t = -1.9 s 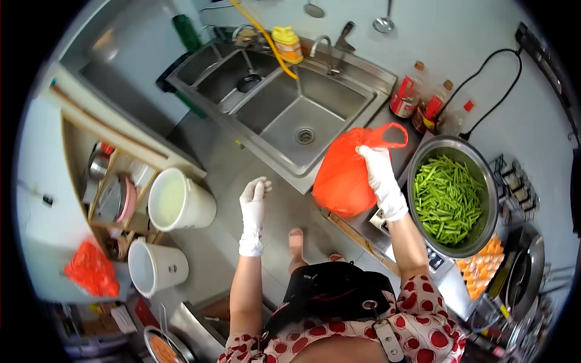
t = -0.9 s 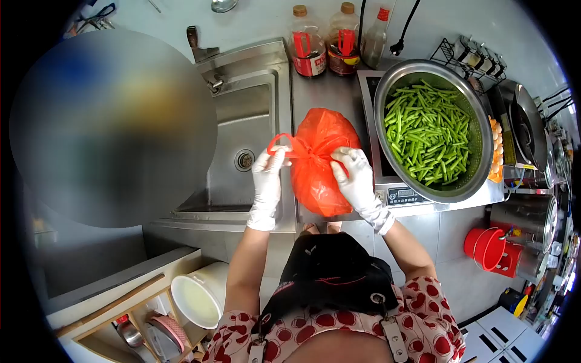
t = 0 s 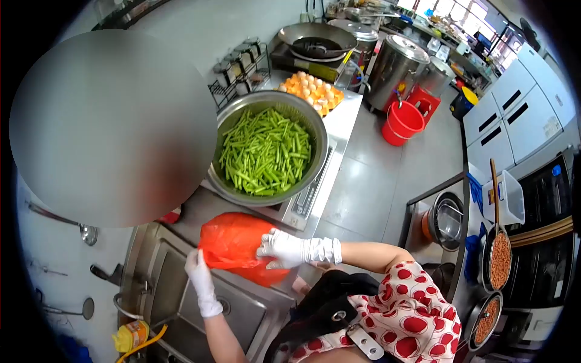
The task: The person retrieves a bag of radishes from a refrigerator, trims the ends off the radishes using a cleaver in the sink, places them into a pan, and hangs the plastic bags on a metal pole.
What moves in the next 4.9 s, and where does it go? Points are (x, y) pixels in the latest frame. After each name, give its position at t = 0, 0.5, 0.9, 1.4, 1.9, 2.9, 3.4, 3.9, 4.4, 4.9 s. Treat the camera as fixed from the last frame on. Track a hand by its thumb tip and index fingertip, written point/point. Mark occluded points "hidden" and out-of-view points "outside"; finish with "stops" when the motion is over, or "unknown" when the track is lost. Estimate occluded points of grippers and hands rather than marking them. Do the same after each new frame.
steel colander of green beans: (267, 148) (267, 148) (267, 148) (267, 148) (263, 148) (167, 342) (181, 350) (196, 359) outside outside
left hand: (201, 250)/(204, 251) (180, 256)/(186, 258) (176, 257)/(191, 257) (149, 259)/(143, 254) (228, 181)/(223, 182) outside outside outside outside outside
right hand: (269, 267)/(262, 259) (306, 270)/(300, 268) (245, 275)/(231, 270) (290, 250)/(288, 241) (314, 143)/(313, 140) (187, 329)/(171, 321) (203, 333)/(195, 330) (219, 340)/(212, 339) (217, 343)/(213, 344) (202, 298)/(201, 287)

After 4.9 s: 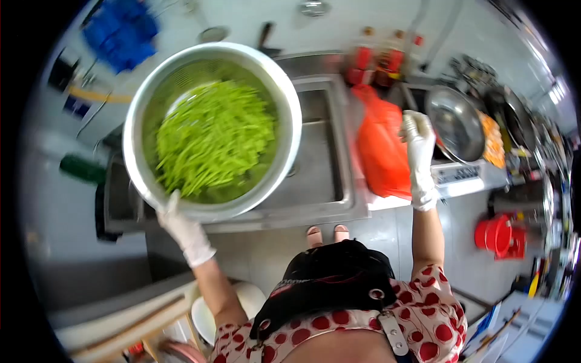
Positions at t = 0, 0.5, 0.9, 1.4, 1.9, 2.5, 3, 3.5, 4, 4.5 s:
steel colander of green beans: (213, 132) (206, 137) (192, 145) (194, 146) (193, 144) (187, 140) (186, 140) (181, 143) (176, 162) (154, 173)
shallow steel basin: (454, 124) (451, 121) (437, 86) (332, 121) (323, 133) (311, 154) stops
left hand: (179, 195)/(169, 184) (170, 201)/(157, 193) (164, 204)/(153, 197) (166, 200)/(155, 194) (166, 197)/(155, 191) (161, 194)/(152, 189) (160, 191)/(152, 184) (152, 187)/(147, 184) (161, 203)/(155, 200) (141, 207)/(137, 201)
right hand: (404, 118)/(406, 115) (461, 156)/(461, 161) (481, 122)/(476, 119) (388, 131)/(386, 106) (371, 140)/(369, 116) (333, 162)/(332, 159) (307, 144)/(306, 143) (245, 151)/(245, 149) (227, 154)/(227, 152) (199, 169)/(200, 171)

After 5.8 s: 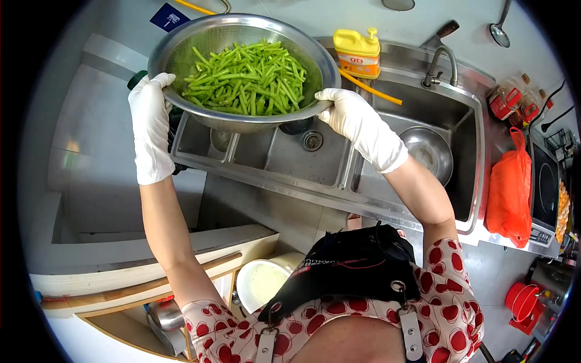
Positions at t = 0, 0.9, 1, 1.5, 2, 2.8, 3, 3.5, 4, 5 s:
steel colander of green beans: (243, 73) (237, 70) (236, 70) (240, 74) (283, 122) (302, 134) (303, 135) (282, 127) (270, 140) (218, 153)
left hand: (168, 74)/(166, 78) (168, 86)/(169, 80) (168, 85)/(171, 79) (176, 84)/(179, 76) (241, 165)/(241, 162) (264, 172)/(263, 169) (269, 175)/(266, 170) (236, 158)/(235, 155) (237, 178)/(237, 175) (208, 191)/(209, 196)
right hand: (317, 94)/(319, 92) (311, 95)/(310, 93) (310, 97)/(309, 94) (309, 104)/(310, 102) (333, 114)/(332, 110) (356, 135)/(353, 128) (356, 138)/(353, 133) (342, 132)/(340, 132) (314, 141)/(313, 138) (399, 187)/(397, 188)

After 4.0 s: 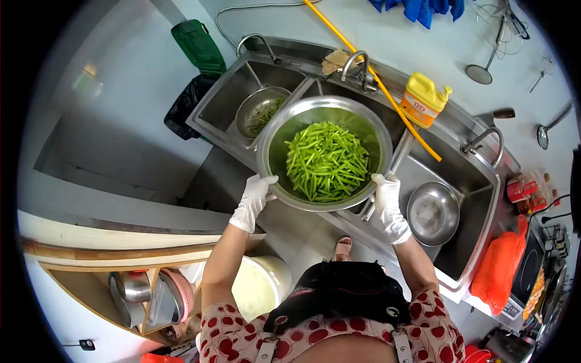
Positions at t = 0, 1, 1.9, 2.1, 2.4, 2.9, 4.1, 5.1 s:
red plastic bag of radishes: (498, 269) (498, 269) (505, 275) (498, 271) (508, 275) (510, 262) stops
steel colander of green beans: (325, 153) (252, 140) stops
cleaver with dark handle: (493, 117) (493, 117) (493, 117) (493, 117) (493, 117) (493, 117) (519, 115) (485, 258)
left hand: (276, 179)/(276, 175) (228, 177)/(224, 180) (503, 286)/(508, 285) (492, 279)/(492, 275) (506, 273)/(508, 272) (485, 133)/(485, 129) (532, 111)/(530, 103) (463, 202)/(464, 197)
right hand: (374, 175)/(373, 171) (423, 239)/(419, 238) (492, 292)/(497, 286) (479, 297)/(481, 294) (498, 292)/(504, 285) (500, 250)/(504, 242) (486, 224)/(485, 219) (492, 251)/(486, 253)

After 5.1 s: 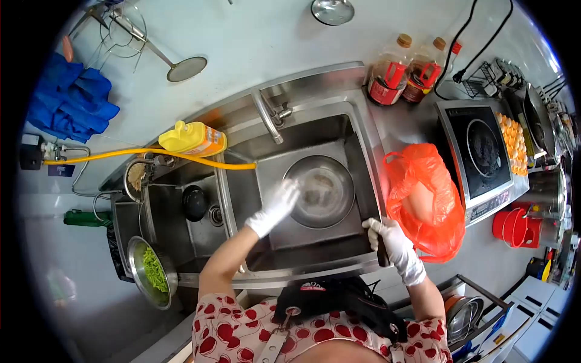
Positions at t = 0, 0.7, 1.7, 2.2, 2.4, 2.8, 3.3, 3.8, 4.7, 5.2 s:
cleaver with dark handle: (379, 222) (456, 187) (456, 232) (469, 248) (471, 248) (494, 240) (336, 293) (283, 296) (278, 287) (259, 263)
white radish: hidden hidden hidden (435, 216) (446, 211) (460, 243) (300, 307) (252, 312) (244, 303) (252, 304)
left hand: (299, 192)/(297, 186) (294, 117)/(287, 96) (422, 217)/(424, 215) (438, 227)/(444, 214) (437, 220)/(456, 204) (441, 275)/(458, 228) (308, 316)/(306, 292) (256, 323)/(256, 300) (245, 311)/(249, 294) (254, 317)/(256, 296)
right hand: (371, 220)/(366, 227) (441, 245)/(432, 243) (458, 284)/(451, 281) (463, 283)/(457, 283) (464, 280)/(457, 280) (476, 283)/(475, 275) (380, 306)/(380, 295) (323, 313)/(323, 305) (314, 306)/(313, 300) (291, 282)/(295, 278)

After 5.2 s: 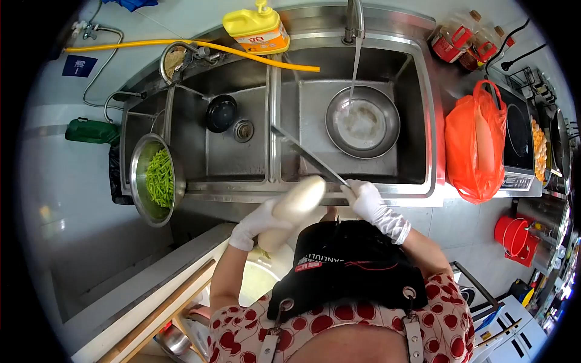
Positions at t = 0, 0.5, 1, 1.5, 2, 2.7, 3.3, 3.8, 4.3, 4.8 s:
cleaver with dark handle: (313, 159) (334, 134) (310, 148) (303, 164) (296, 165) (398, 141) (400, 146) (326, 160) (286, 176) (318, 166)
white radish: (292, 211) (251, 165) (254, 170) (256, 172) (249, 172) (323, 144) (377, 137) (315, 145) (273, 167) (259, 168)
left hand: (293, 226)/(297, 202) (244, 165)/(246, 153) (242, 167)/(245, 159) (243, 168)/(249, 161) (235, 171)/(241, 163) (313, 134)/(322, 134) (362, 120)/(376, 124) (290, 138)/(307, 131) (249, 163)/(263, 152) (232, 168)/(249, 157)
right hand: (344, 189)/(347, 187) (358, 189)/(355, 192) (338, 197)/(345, 203) (329, 205)/(335, 208) (320, 208)/(325, 209) (395, 191)/(391, 190) (422, 201)/(428, 190) (374, 202)/(377, 191) (340, 211)/(340, 200) (341, 202)/(345, 201)

